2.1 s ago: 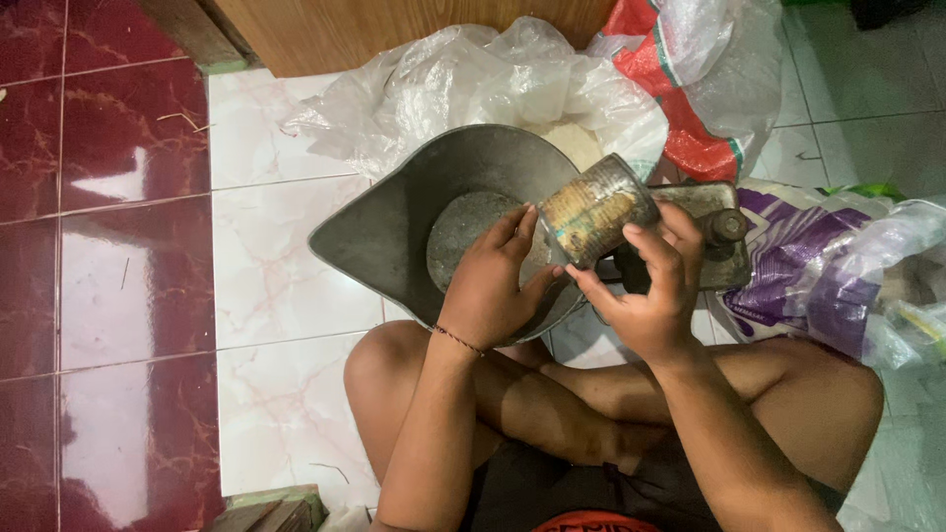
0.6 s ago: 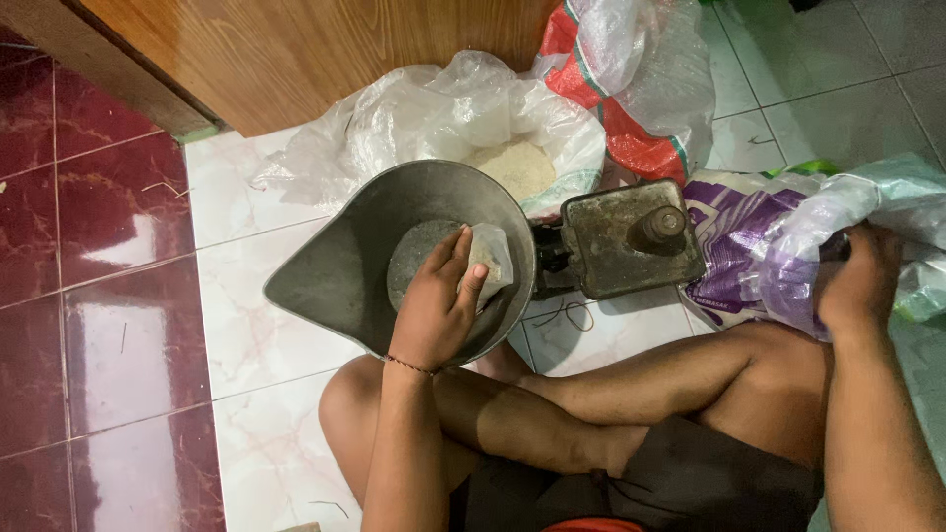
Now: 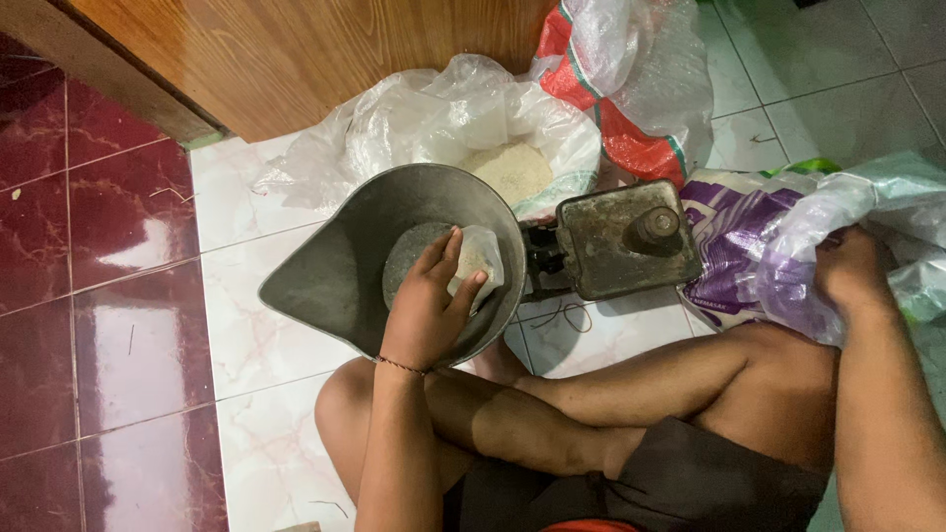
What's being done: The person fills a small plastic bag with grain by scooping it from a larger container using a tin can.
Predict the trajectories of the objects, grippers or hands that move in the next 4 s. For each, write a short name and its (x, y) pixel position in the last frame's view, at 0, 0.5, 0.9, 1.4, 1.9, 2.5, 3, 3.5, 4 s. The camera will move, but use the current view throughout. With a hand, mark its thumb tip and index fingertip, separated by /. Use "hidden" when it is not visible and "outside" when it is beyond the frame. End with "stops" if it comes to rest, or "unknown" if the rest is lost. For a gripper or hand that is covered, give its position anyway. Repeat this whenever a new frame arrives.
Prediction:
worn tin can: (834, 239) (858, 255) (767, 239) (618, 215) (498, 221) (483, 227) (480, 234) (598, 220) (880, 266)
left hand: (478, 274)/(461, 233) (472, 274)/(463, 234) (487, 295)/(438, 218) (490, 302)/(442, 241) (489, 302)/(444, 241) (488, 304)/(445, 242) (489, 303)/(445, 243) (493, 303)/(451, 241) (492, 305)/(454, 242)
right hand: (808, 242)/(813, 233) (858, 251)/(883, 242) unknown

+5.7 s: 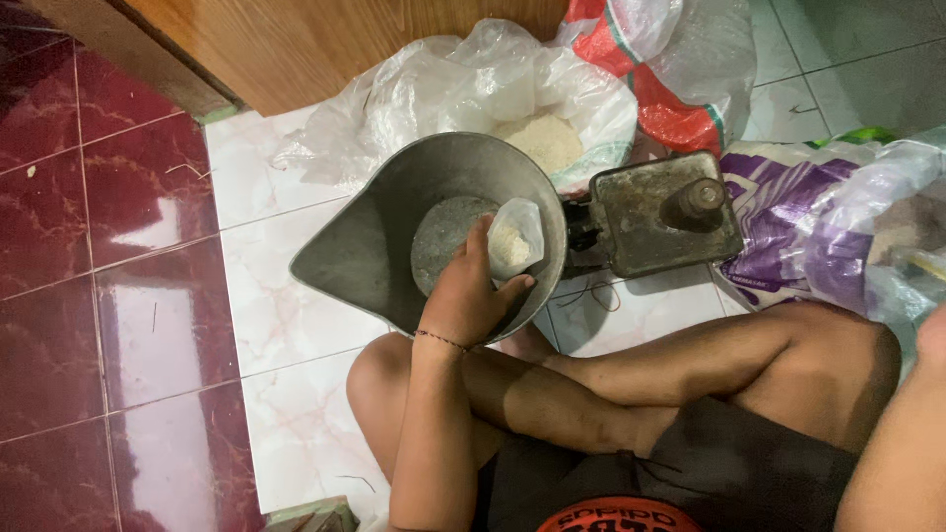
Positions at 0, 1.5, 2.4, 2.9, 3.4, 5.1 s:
worn tin can: hidden (529, 196) (657, 186) (937, 244) (895, 213) outside
right hand: (931, 248)/(924, 233) (525, 248)/(550, 210) (702, 220)/(699, 194) (936, 283)/(927, 271) (856, 220)/(880, 189) outside

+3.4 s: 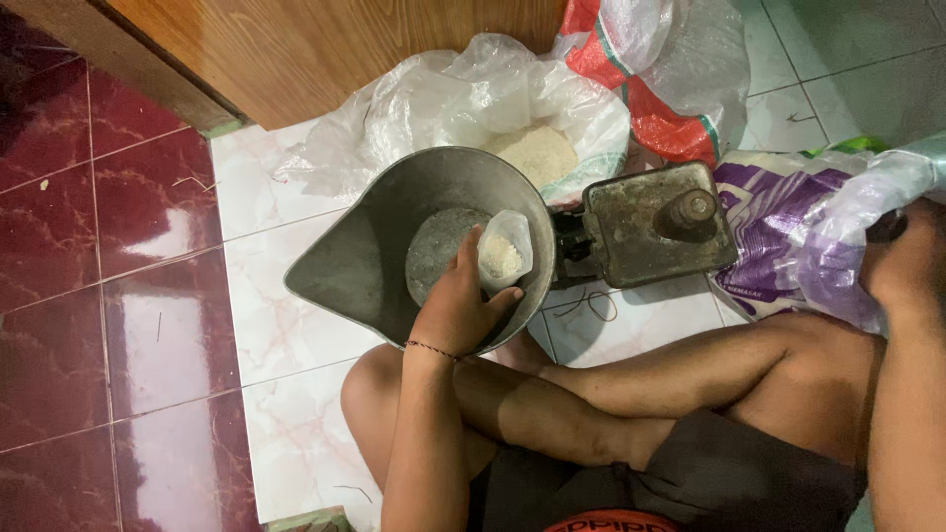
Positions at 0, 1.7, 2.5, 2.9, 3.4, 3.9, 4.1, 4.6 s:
worn tin can: (888, 226) outside (632, 193) (548, 193) (518, 209) (541, 199) (635, 199) outside
left hand: (519, 296)/(479, 230) (520, 296)/(480, 230) (521, 292)/(481, 227) (521, 292)/(479, 226) (520, 290)/(478, 224) (518, 290)/(476, 225) (516, 289)/(478, 227) (506, 244)/(483, 215)
right hand: (850, 233)/(873, 203) outside (646, 224)/(689, 168) (541, 251)/(575, 188) (513, 262)/(531, 214) (534, 264)/(567, 204) (650, 249)/(695, 185) outside

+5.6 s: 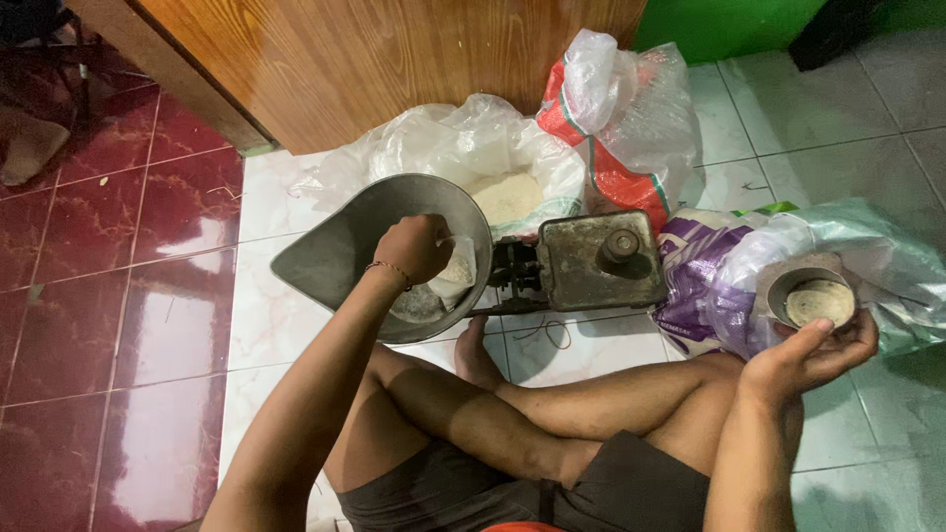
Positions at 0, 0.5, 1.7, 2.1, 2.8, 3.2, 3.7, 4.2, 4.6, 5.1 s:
worn tin can: (813, 300) (815, 304) (814, 307) (813, 305) (810, 304) (808, 302) (807, 303) (806, 304) (810, 291) (799, 277)
left hand: (448, 242)/(442, 247) (456, 243)/(446, 245) (439, 294)/(431, 311) (440, 289)/(441, 300) (459, 259)/(448, 260) (454, 260)/(452, 268) (465, 255)/(450, 273) (457, 260)/(460, 272) (448, 264)/(424, 239) (453, 264)/(443, 248)
right hand: (829, 325)/(856, 314) (831, 329)/(859, 316) (834, 329)/(857, 317) (833, 328)/(855, 314) (830, 327)/(851, 313) (829, 325)/(850, 309) (827, 327)/(849, 311) (827, 326)/(851, 312) (819, 305)/(852, 303) (770, 282)/(791, 278)

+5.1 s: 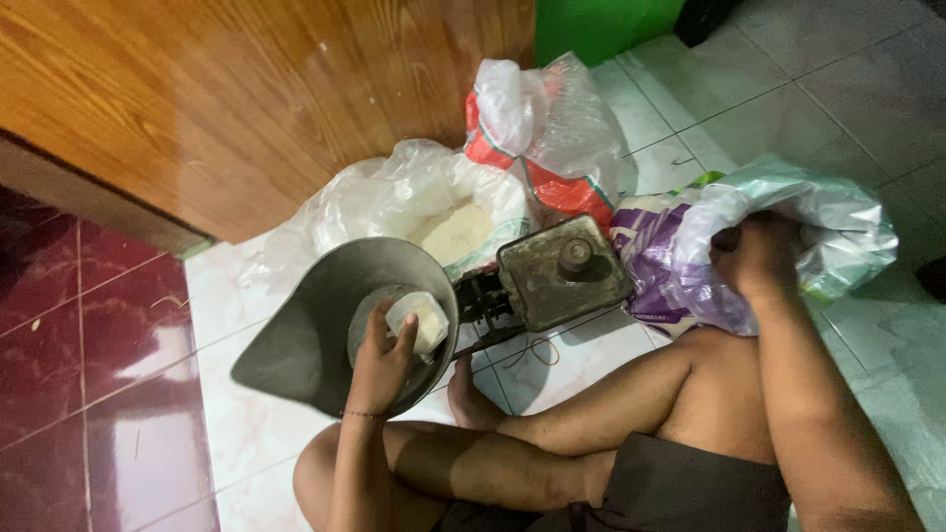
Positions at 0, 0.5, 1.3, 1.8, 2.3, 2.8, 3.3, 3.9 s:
worn tin can: (739, 236) (748, 233) (686, 251) (437, 277) (397, 297) (473, 272) (777, 248) hidden
small clear plastic bag of grain: (418, 322) (419, 323) (416, 324) (398, 326) (387, 337) (398, 325) (411, 324) (410, 324)
left hand: (413, 320)/(399, 305) (410, 318)/(398, 304) (400, 320)/(392, 302) (357, 314)/(382, 302) (352, 316)/(377, 301) (367, 321)/(382, 300) (391, 320)/(387, 303) (385, 311)/(385, 297)
right hand: (716, 248)/(733, 239) (721, 242)/(734, 244) (718, 259)/(721, 236) (434, 317)/(463, 256) (404, 337)/(400, 300) (480, 315)/(514, 259) (798, 265)/(787, 269) (710, 243)/(716, 220)

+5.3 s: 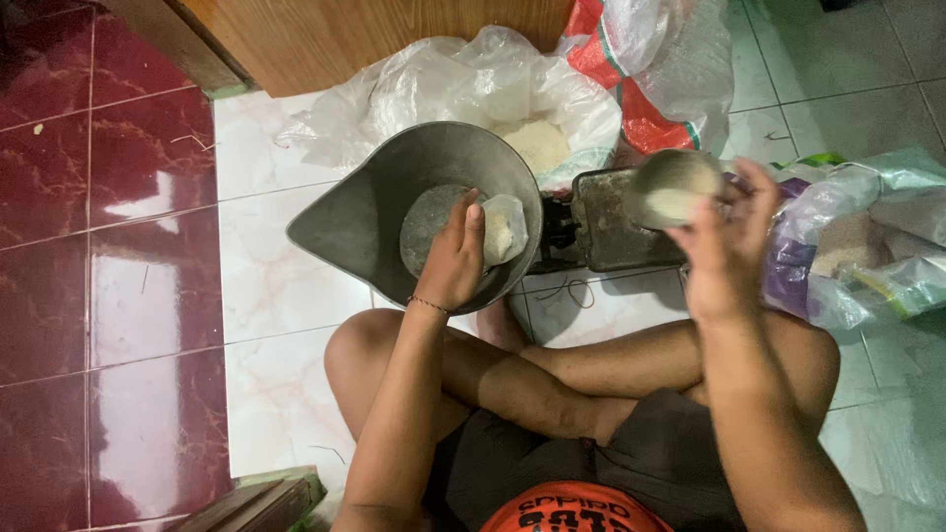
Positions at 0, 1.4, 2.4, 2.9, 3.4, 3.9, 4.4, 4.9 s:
worn tin can: (676, 189) (571, 181) (840, 230) (847, 239) (854, 249) (889, 231) (586, 177) (524, 188)
right hand: (698, 203)/(738, 166) (547, 229)/(610, 175) (830, 243)/(854, 220) (805, 234)/(815, 223) (870, 243)/(892, 243) outside/(921, 220) (580, 204)/(634, 161) (507, 235)/(547, 182)

